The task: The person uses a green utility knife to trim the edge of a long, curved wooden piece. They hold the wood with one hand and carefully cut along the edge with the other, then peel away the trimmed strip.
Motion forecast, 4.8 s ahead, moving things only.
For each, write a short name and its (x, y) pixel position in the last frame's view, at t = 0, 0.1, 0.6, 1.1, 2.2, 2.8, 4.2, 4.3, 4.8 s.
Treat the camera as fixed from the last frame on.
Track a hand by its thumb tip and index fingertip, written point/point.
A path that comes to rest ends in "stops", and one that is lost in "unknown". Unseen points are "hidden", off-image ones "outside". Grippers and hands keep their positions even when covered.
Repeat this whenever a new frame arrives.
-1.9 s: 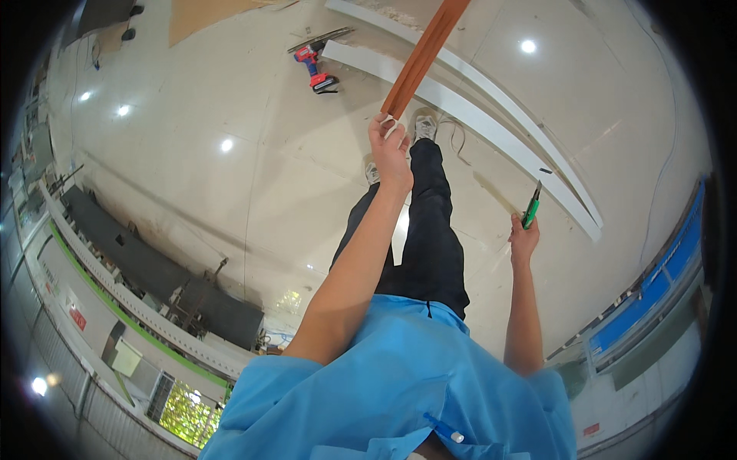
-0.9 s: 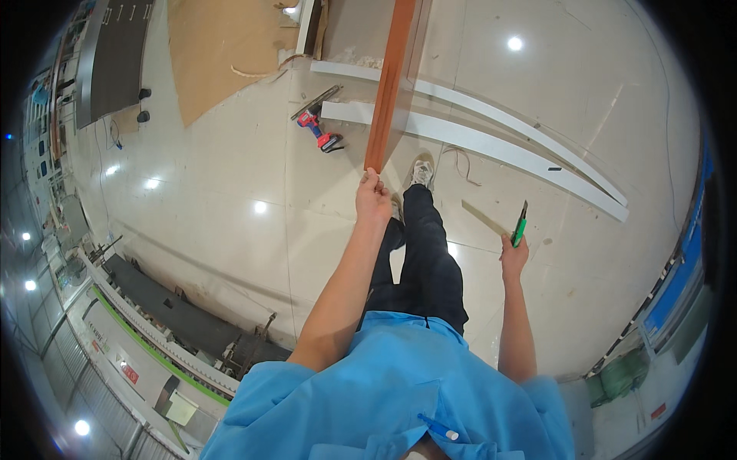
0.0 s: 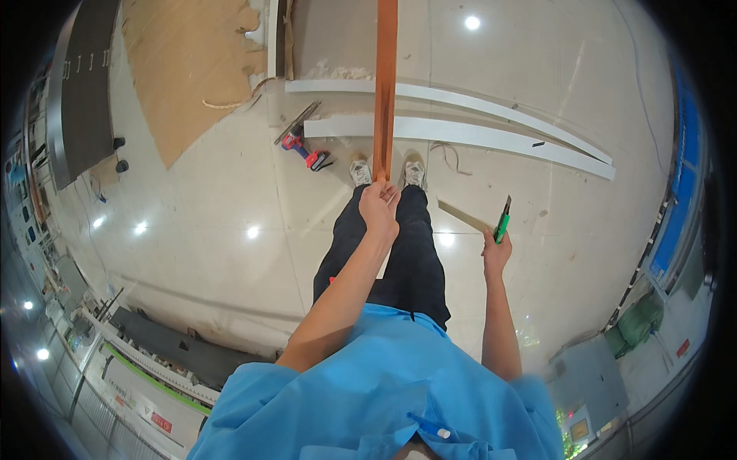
long reddish-brown wooden panel: (386, 80) (386, 81) (376, 95) (383, 92) (395, 77) (395, 78) (395, 83) (395, 82) (397, 76)
green utility knife: (502, 223) (504, 211) (465, 145) (462, 152) (409, 100) (409, 101) (405, 102) (406, 105) (411, 136)
short pale wooden stick: (463, 216) (461, 206) (437, 112) (429, 79) (429, 79) hidden hidden hidden hidden
left hand: (381, 177)/(382, 182) (382, 176)/(383, 182) (375, 196)/(382, 207) (384, 197)/(388, 207) (394, 175)/(391, 178) (396, 177)/(392, 178) (400, 180)/(399, 180) stops
right hand: (486, 229)/(490, 235) (487, 217)/(490, 223) (454, 138)/(452, 137) (456, 147)/(454, 151) (406, 110)/(414, 81) (407, 113)/(412, 82) (406, 116)/(413, 85) (406, 120)/(413, 90) (414, 153)/(420, 125)

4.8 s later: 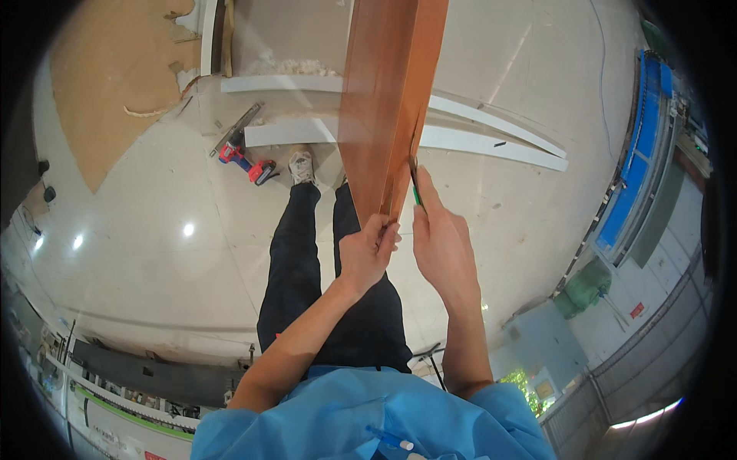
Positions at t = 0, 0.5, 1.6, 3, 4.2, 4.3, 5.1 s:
long reddish-brown wooden panel: (386, 92) (385, 94) (383, 97) (381, 100) (381, 98) (381, 94) (396, 51)
green utility knife: (417, 191) (414, 144) (409, 137) (406, 140) (421, 198) (451, 202) (450, 95)
left hand: (391, 226)/(389, 224) (389, 226)/(387, 230) (390, 225)/(388, 230) (394, 221)/(389, 227) (392, 225)/(391, 225) (398, 227)/(397, 232) (392, 185)/(396, 191)
right hand: (422, 218)/(427, 175) (409, 164)/(421, 120) (404, 160)/(419, 113) (407, 155)/(417, 111) (418, 212)/(434, 167) (444, 208)/(460, 166) (449, 104)/(448, 96)

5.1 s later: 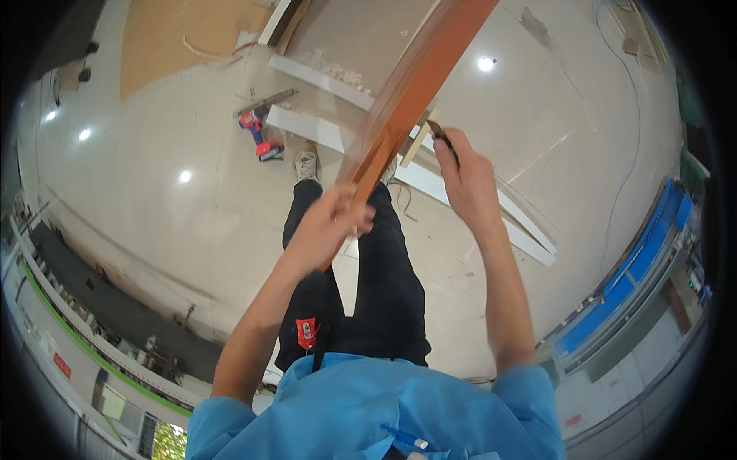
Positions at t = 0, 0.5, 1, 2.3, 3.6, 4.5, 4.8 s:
long reddish-brown wooden panel: (412, 86) (412, 81) (407, 85) (414, 102) (415, 99) (413, 106) (411, 109)
green utility knife: (444, 140) (417, 125) (421, 119) hidden (481, 207) (456, 201) (452, 202)
left hand: (360, 198)/(362, 205) (377, 180)/(375, 189) (380, 176)/(377, 186) (405, 186)/(400, 189) (395, 182)/(395, 188) stops
right hand: (439, 148)/(443, 141) (420, 132)/(428, 133) (423, 126)/(429, 128) (458, 142)/(458, 139) (449, 143)/(452, 153) (441, 143)/(439, 151) (441, 145)/(437, 154)

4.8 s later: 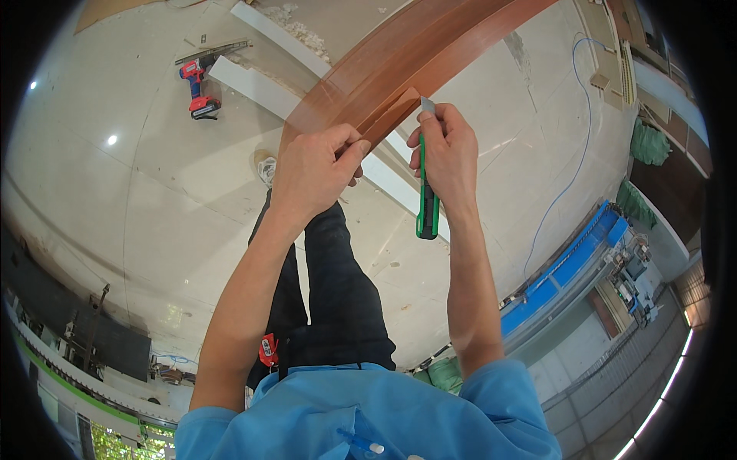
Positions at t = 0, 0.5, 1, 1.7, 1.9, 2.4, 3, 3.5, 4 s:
green utility knife: (426, 178) (422, 179) (405, 187) (454, 134) (443, 126) (449, 123) (443, 113) (441, 111) (460, 110)
right hand: (426, 113)/(417, 122) (427, 112)/(417, 122) (421, 109)/(413, 127) (444, 134)/(458, 135) (436, 132)/(450, 132) (443, 125)/(455, 125) (437, 116)/(449, 112) (436, 114)/(449, 111) (446, 114)/(459, 109)

